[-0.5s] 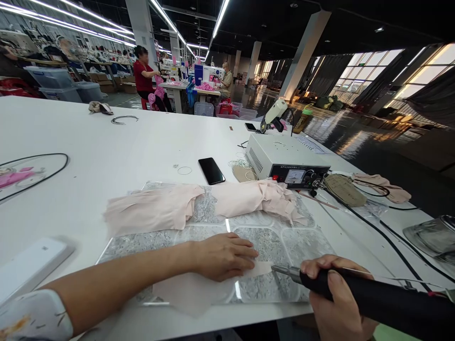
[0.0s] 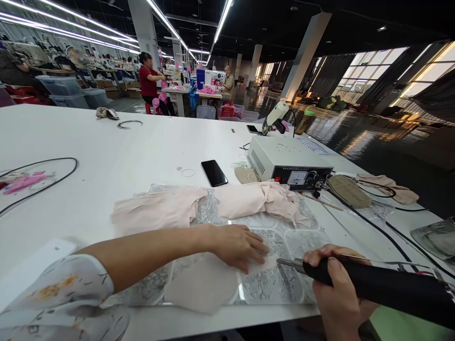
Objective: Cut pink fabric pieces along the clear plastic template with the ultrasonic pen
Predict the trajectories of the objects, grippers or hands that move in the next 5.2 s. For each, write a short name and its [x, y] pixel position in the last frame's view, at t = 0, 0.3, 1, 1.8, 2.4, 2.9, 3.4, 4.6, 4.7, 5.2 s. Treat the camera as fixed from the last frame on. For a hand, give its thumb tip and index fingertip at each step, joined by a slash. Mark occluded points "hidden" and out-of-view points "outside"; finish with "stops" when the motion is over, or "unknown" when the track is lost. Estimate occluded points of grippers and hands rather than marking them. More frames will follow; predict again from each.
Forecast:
black ultrasonic pen with metal tip: [373, 285] [370, 279] [344, 284] [337, 280] [328, 280] [322, 283] [324, 284] [383, 293] [378, 286] [363, 273]
thin pale pink fabric piece: [210, 278] [210, 277] [212, 278] [212, 278] [212, 279] [212, 280] [211, 279] [256, 288] [256, 288] [253, 286]
left hand: [247, 273]/[263, 265] [249, 274]/[270, 268] [249, 275]/[269, 272] [247, 275]/[268, 273] [250, 277]/[269, 272] [248, 275]/[270, 271] [248, 274]/[270, 272] [238, 290]/[253, 270] [239, 288]/[252, 268] [239, 285]/[250, 268]
right hand: [343, 256]/[334, 256] [329, 251]/[331, 253] [328, 268]/[332, 268] [314, 262]/[320, 266] [305, 262]/[312, 268] [300, 268]/[306, 271] [300, 268]/[304, 272] [340, 264]/[338, 262] [338, 261]/[336, 259] [330, 253]/[327, 251]

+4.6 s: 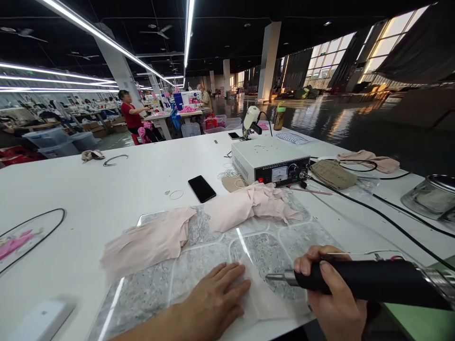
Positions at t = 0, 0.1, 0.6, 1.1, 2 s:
black ultrasonic pen with metal tip: [363, 281] [358, 275] [342, 264] [331, 260] [321, 249]
left hand: [239, 312]/[251, 285] [239, 309]/[250, 283] [239, 306]/[248, 283] [239, 306]/[249, 282] [239, 295]/[250, 277]
right hand: [320, 260]/[320, 258] [319, 256]/[319, 255] [310, 250]/[309, 248] [301, 245]/[302, 241] [291, 237]/[296, 237]

